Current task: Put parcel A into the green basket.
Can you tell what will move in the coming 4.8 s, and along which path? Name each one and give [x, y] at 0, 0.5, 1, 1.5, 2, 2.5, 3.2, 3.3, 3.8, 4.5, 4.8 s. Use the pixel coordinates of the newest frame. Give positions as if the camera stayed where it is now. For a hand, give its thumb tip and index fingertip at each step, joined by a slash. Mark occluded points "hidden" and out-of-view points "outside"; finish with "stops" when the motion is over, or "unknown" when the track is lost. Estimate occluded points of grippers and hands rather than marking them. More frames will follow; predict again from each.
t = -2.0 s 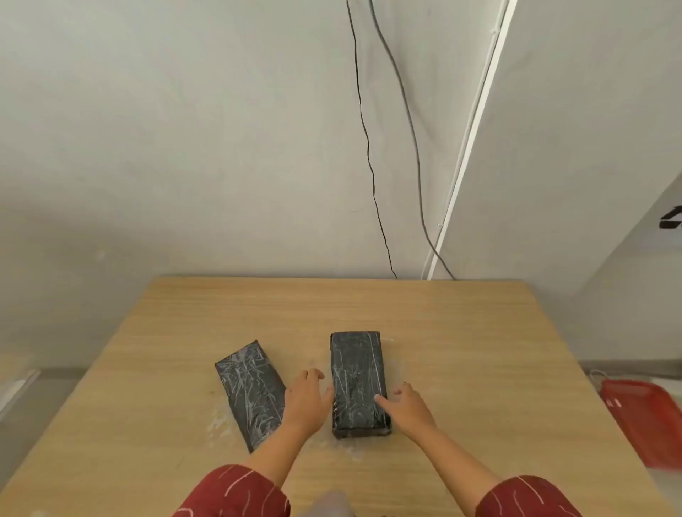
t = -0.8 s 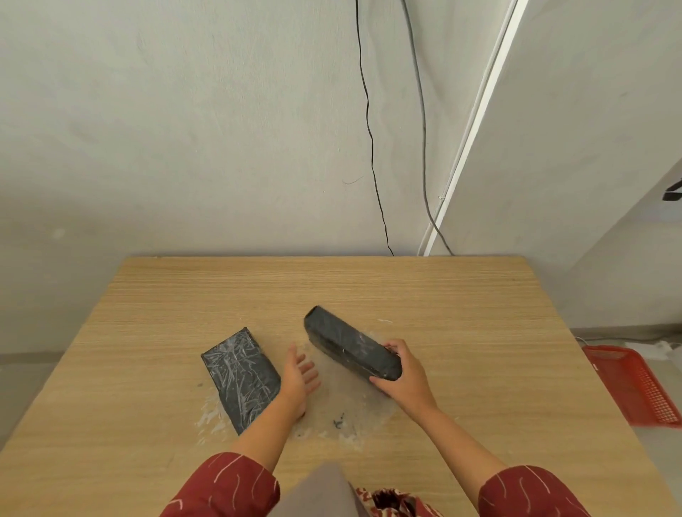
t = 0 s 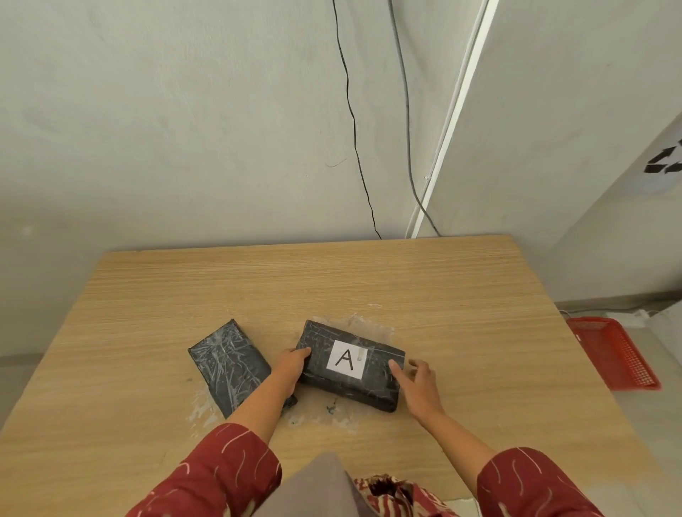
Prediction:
black wrapped parcel labeled A: [351, 364] [356, 361] [459, 333] [661, 365] outside outside [569, 343] [552, 346] [518, 358] [510, 359] [513, 357]
left hand: [311, 350]/[308, 360] [316, 349]/[314, 358] [413, 322]/[403, 327] [596, 346]/[584, 350] outside outside [545, 346]/[538, 353] [525, 347]/[522, 353] [498, 379]/[487, 386] [496, 382]/[493, 383] [499, 382]/[498, 383]
right hand: [390, 363]/[406, 364] [392, 365]/[393, 368] [504, 338]/[506, 333] outside outside outside [588, 343]/[582, 342] [570, 347]/[565, 346] [534, 359]/[533, 354] [526, 357]/[526, 353] [517, 368]/[516, 348]

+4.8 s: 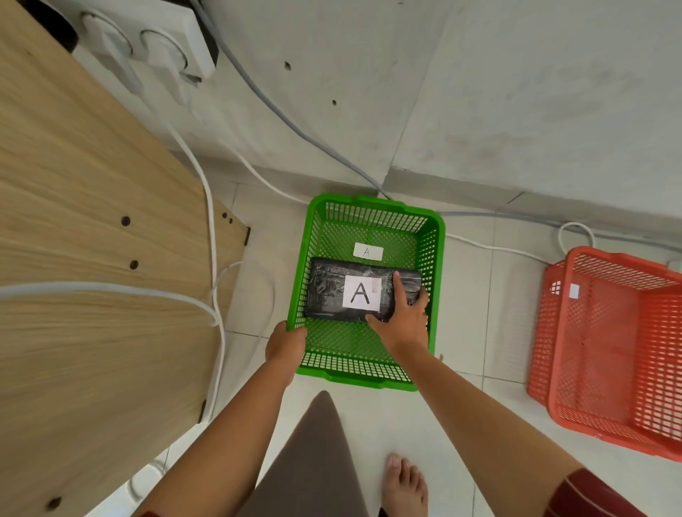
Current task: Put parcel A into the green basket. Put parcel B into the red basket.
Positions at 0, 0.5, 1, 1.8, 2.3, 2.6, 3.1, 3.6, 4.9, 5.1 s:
left hand: [301, 332]/[307, 330] [314, 316]/[313, 327] unknown
right hand: [370, 314]/[399, 273] [386, 305]/[407, 271] unknown

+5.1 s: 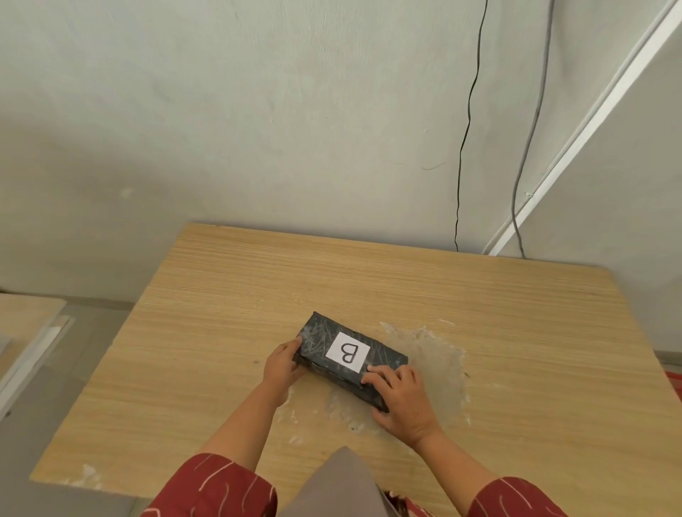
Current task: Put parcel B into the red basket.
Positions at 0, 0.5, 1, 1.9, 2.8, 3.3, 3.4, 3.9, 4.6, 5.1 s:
black wrapped parcel labeled B: [350, 358] [339, 359] [352, 354] [349, 357] [586, 411] outside outside outside outside outside
left hand: [303, 342]/[304, 347] [314, 333]/[312, 319] [335, 330]/[336, 304] [291, 349]/[276, 366] [497, 367]/[500, 370] outside outside outside outside outside
right hand: [374, 420]/[364, 387] [322, 425]/[324, 397] [356, 380]/[383, 361] [375, 339]/[395, 341] [643, 421]/[647, 421] outside outside outside outside outside

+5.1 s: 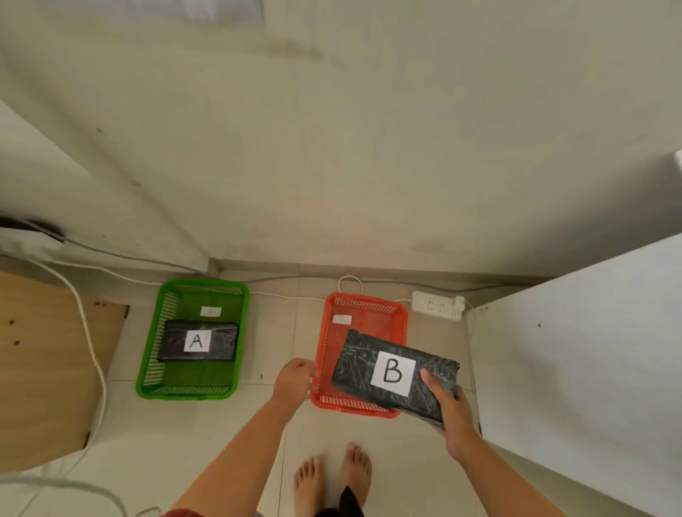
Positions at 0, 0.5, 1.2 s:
black wrapped parcel labeled B: [394, 375] [371, 356] [360, 343]
left hand: [311, 369]/[319, 370] [326, 358]/[313, 357] [327, 369]/[321, 369]
right hand: [418, 376]/[431, 377] [386, 354]/[397, 353] [372, 336]/[388, 334]

